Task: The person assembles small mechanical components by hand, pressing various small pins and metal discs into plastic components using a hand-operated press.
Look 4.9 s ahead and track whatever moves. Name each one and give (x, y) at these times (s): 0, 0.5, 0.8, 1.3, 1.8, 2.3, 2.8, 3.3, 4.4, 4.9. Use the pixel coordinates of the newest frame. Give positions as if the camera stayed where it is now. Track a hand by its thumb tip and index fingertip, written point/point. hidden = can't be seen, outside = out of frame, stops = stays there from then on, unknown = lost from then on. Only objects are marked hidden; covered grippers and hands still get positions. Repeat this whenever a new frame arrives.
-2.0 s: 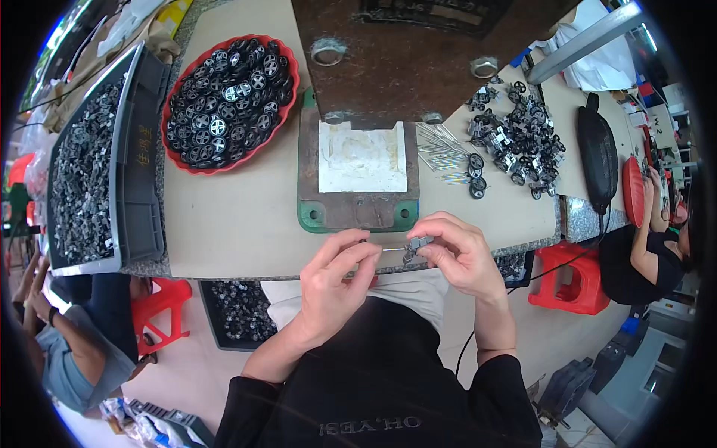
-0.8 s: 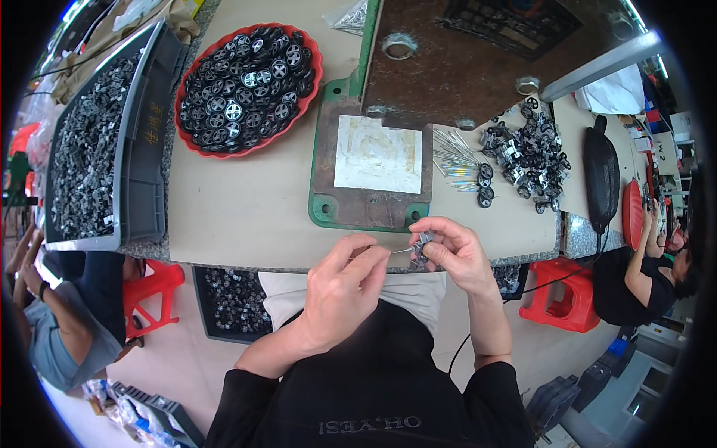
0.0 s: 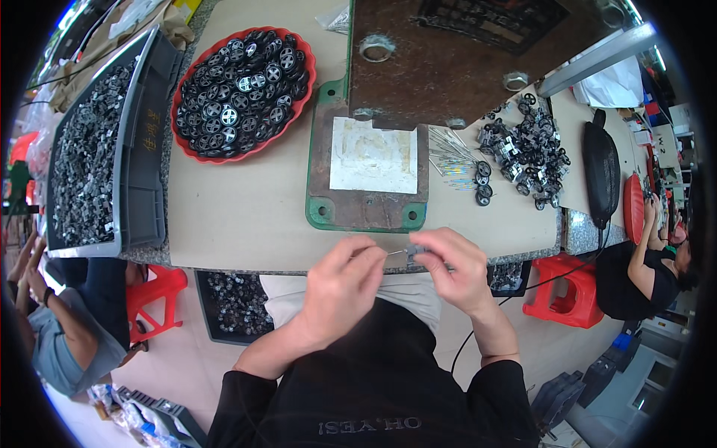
small gray plastic chassis: (416, 253) (418, 243) (413, 266) (419, 259) (411, 260) (411, 244) (399, 261) (403, 244) stops
left hand: (374, 257)/(377, 250) (375, 254)/(380, 246) (378, 263)/(383, 257) (379, 263)/(383, 254) (376, 260)/(380, 251) (380, 257)/(385, 249) (379, 265)/(386, 266) (377, 256)/(384, 249) stops
right hand: (419, 248)/(416, 227) (417, 250)/(409, 235) (423, 258)/(412, 254) (409, 279)/(414, 229) (403, 279)/(406, 243) (414, 267)/(412, 225) (411, 262)/(406, 236) (405, 261)/(408, 216) (409, 269)/(415, 229) (406, 266)/(414, 224)

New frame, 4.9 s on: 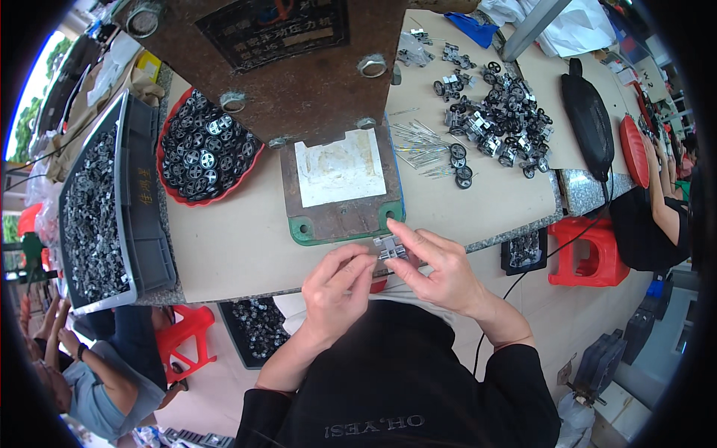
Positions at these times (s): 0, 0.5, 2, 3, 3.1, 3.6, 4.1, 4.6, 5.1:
black wheel with metal axle: hidden (365, 258) hidden hidden hidden hidden hidden (352, 250) (355, 265)
left hand: (366, 262)/(372, 256) (368, 272)/(365, 238) (362, 260)/(366, 254) (363, 261)/(369, 254) (364, 261)/(370, 253) (364, 258)/(366, 253) (360, 256)/(363, 251) (359, 255)/(362, 249) (360, 269)/(372, 257)
right hand: (393, 266)/(390, 224) (397, 255)/(397, 210) (388, 262)/(386, 218) (399, 266)/(383, 228) (398, 266)/(382, 230) (398, 265)/(384, 238) (399, 263)/(383, 237) (395, 261)/(384, 224) (397, 254)/(381, 227)

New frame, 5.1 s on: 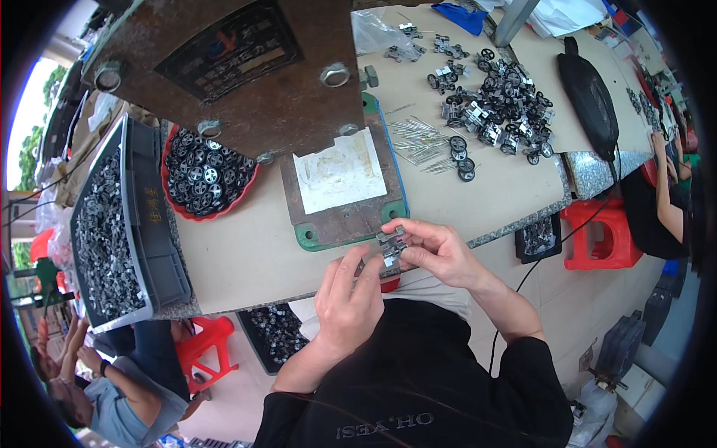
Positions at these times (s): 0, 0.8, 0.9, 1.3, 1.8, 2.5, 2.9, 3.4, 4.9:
small gray plastic chassis: (392, 246) (406, 243) (406, 243) (404, 242) (400, 244) (397, 236) (387, 235) (378, 249) (379, 247)
black wheel with metal axle: (361, 267) (369, 269) (370, 269) (371, 268) (366, 265) (365, 251) (370, 241) (362, 254) (364, 257)
black wheel with metal axle: (466, 166) (466, 166) (466, 166) (466, 166) (466, 166) (466, 166) (466, 166) (466, 166) (412, 237)
left hand: (367, 271)/(377, 258) (374, 275)/(381, 259) (374, 276)/(381, 259) (377, 276)/(382, 260) (375, 271)/(380, 257) (375, 261)/(369, 234) (378, 250)/(368, 222) (373, 255)/(372, 233) (382, 255)/(374, 230)
right hand: (403, 253)/(385, 227) (407, 251)/(396, 226) (407, 251)/(396, 225) (410, 249)/(397, 225) (408, 251)/(392, 224) (406, 245)/(394, 211) (398, 250)/(388, 211) (447, 197)/(461, 175) (414, 256)/(403, 220)

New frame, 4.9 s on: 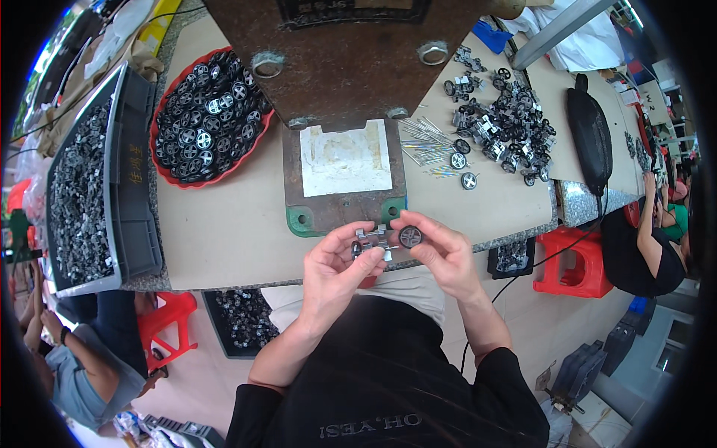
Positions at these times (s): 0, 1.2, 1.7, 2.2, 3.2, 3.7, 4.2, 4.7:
small gray plastic chassis: (374, 242) (375, 244) (379, 243) (380, 244) (381, 243) (389, 244) (391, 259) (385, 256)
black wheel with metal axle: (357, 250) (359, 253) (358, 257) (356, 257) (356, 255) (365, 253) (367, 273) (367, 268)
black wheel with metal axle: (410, 236) (403, 246) (399, 246) (399, 249) (400, 247) (410, 242) (409, 256) (412, 254)
left hand: (377, 251)/(371, 224) (382, 254)/(373, 224) (382, 254)/(375, 225) (382, 254)/(378, 227) (381, 251)/(378, 228) (375, 268)/(380, 224) (372, 298)/(388, 233) (371, 291)/(384, 235)
right hand: (408, 255)/(402, 218) (400, 263)/(397, 211) (395, 263)/(397, 207) (397, 264)/(398, 217) (397, 260)/(395, 237) (405, 263)/(402, 227) (409, 274)/(401, 237) (412, 271)/(403, 238)

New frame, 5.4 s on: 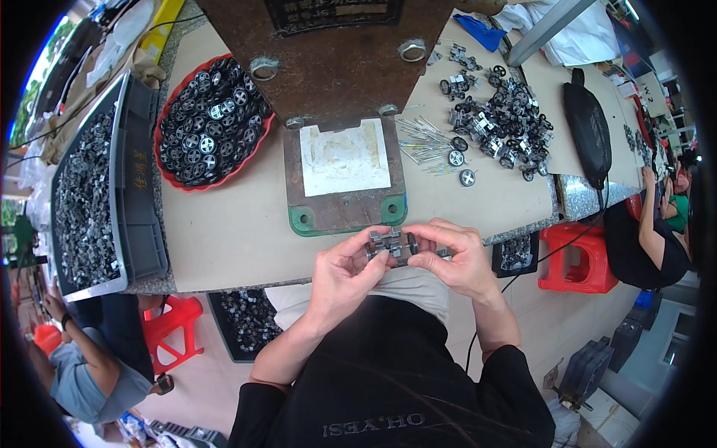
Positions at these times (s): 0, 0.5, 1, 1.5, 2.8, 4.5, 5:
small gray plastic chassis: (387, 244) (383, 245) (382, 243) (379, 235) (336, 144) (344, 142) (345, 145)
black wheel with metal axle: (370, 253) (366, 255) (364, 253) (367, 244) (341, 151) stops
black wheel with metal axle: (412, 243) (406, 241) (404, 242) (403, 235) (335, 136) (346, 135) (347, 137)
left hand: (382, 256)/(385, 226) (379, 256)/(382, 229) (379, 254)/(381, 230) (373, 246)/(375, 221) (336, 145)/(328, 139) (346, 142)/(328, 115) (345, 147)/(326, 119)
right hand: (410, 261)/(406, 230) (402, 257)/(401, 232) (401, 261)/(397, 230) (397, 246)/(397, 227) (419, 217)/(413, 210) unknown

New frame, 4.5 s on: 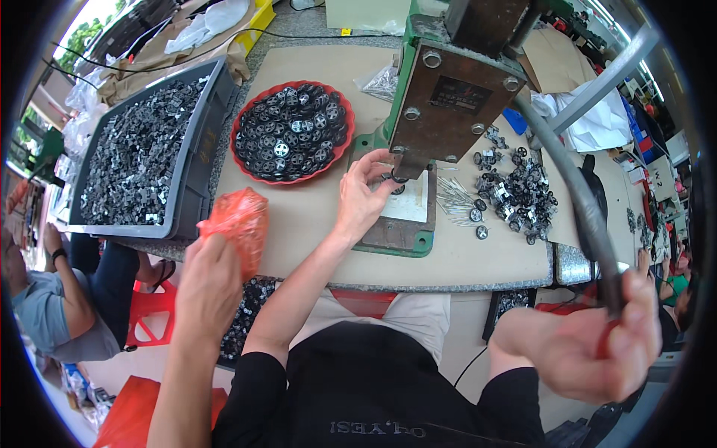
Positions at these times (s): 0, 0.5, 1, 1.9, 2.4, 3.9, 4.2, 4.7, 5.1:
small gray plastic chassis: (397, 181) (397, 184) (390, 183) (396, 185) (396, 185) (382, 183) (314, 164) (449, 270) hidden
black wheel with metal axle: (400, 176) (400, 177) (398, 178) (404, 180) (404, 180) (389, 180) (322, 160) (453, 270) hidden
metal press lever: (583, 202) hidden hidden hidden hidden (512, 64) stops
small orange plastic bag: (239, 227) (239, 227) (239, 227) (239, 227) (240, 210) (278, 67) hidden hidden hidden
left hand: (397, 182)/(388, 158) (395, 186)/(386, 160) (393, 189)/(383, 173) (262, 275)/(226, 235) (234, 235)/(228, 227) (378, 191)/(367, 168) (326, 162)/(320, 151) (439, 256)/(436, 218) (353, 198)/(348, 201)

